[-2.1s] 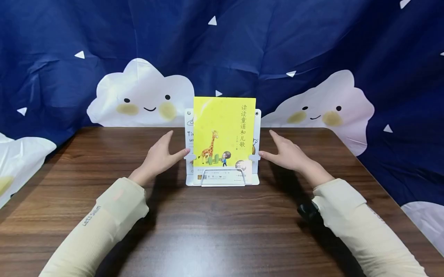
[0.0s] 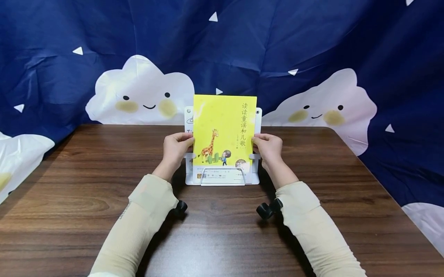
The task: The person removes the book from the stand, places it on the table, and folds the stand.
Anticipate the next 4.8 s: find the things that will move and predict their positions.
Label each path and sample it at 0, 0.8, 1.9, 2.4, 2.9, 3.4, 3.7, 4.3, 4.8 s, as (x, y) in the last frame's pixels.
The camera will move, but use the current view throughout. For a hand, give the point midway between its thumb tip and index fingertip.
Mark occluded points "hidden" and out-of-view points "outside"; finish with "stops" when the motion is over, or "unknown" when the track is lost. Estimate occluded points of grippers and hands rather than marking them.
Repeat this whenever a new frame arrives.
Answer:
yellow children's book: (223, 137) (223, 134) (221, 105) (212, 101) (192, 110) (175, 124) (163, 134) (141, 151) (130, 163)
left hand: (200, 137) (198, 134) (193, 109) (181, 105) (164, 108) (148, 118) (138, 128) (119, 144) (112, 155)
right hand: (257, 136) (257, 134) (259, 107) (250, 100) (232, 107) (215, 116) (204, 125) (186, 140) (174, 152)

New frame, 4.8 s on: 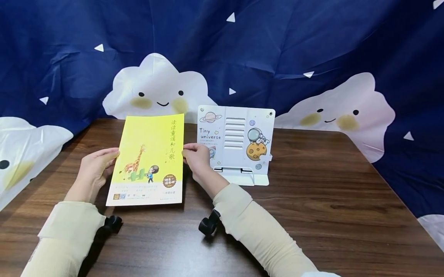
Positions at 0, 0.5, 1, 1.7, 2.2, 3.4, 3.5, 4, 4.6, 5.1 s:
yellow children's book: (150, 158) (147, 165) (148, 169) stops
left hand: (127, 149) (126, 156) (126, 163) (125, 164) (125, 158) (173, 128) (178, 128) (193, 130) (203, 137) (204, 139)
right hand: (186, 150) (184, 163) (183, 166) (182, 167) (184, 161) (246, 131) (252, 130) (272, 132) (275, 138) (273, 142)

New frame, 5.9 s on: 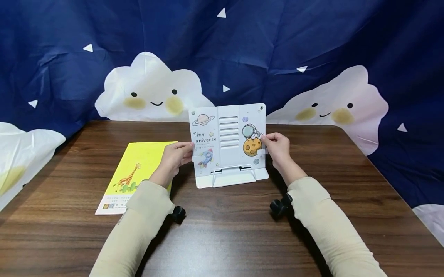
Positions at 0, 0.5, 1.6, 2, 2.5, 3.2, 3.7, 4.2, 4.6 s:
white space-themed folding book stand: (230, 145) (228, 147) (229, 156) (231, 158) (233, 160) (235, 162) stops
left hand: (200, 145) (201, 154) (217, 183) (228, 188) (239, 190) (251, 192) (256, 190) (259, 189) (248, 189)
right hand: (267, 137) (262, 133) (249, 129) (245, 129) (241, 128) (234, 128) (230, 129) (229, 129) (232, 124)

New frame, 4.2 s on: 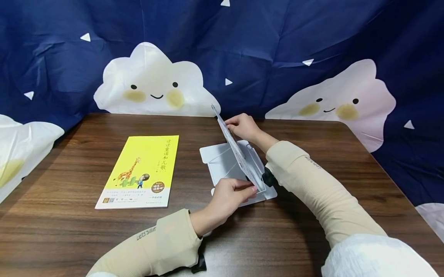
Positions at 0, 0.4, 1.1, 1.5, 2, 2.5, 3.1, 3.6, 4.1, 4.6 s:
white space-themed folding book stand: (237, 159) (237, 161) (237, 161) (237, 161) (237, 163) (238, 163) (241, 163) (248, 160) stops
left hand: (261, 187) (251, 187) (224, 164) (223, 165) (223, 169) (223, 169) stops
right hand: (231, 124) (235, 119) (244, 141) (250, 161) (250, 175) (252, 177) (258, 174) (267, 171) stops

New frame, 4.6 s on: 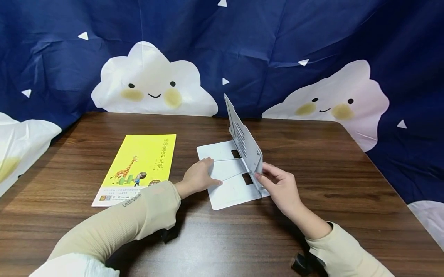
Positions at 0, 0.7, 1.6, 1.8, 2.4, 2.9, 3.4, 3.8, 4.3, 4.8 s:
white space-themed folding book stand: (242, 158) (236, 160) (226, 161) (223, 162) (220, 167) (220, 171) (219, 173) (219, 173) (219, 173) (222, 170)
left hand: (222, 170) (223, 133) (213, 135) (206, 142) (195, 160) (191, 172) (191, 177) (191, 176) (191, 177) (191, 172)
right hand: (261, 170) (254, 172) (239, 180) (235, 183) (226, 192) (222, 197) (219, 196) (251, 166) (264, 177) (268, 179)

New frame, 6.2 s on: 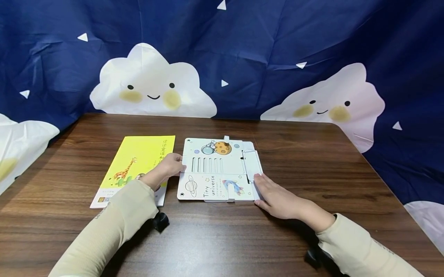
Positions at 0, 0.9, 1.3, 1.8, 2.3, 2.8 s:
right hand: (260, 189) (246, 187) (232, 191) (232, 189) (230, 163) (234, 139)

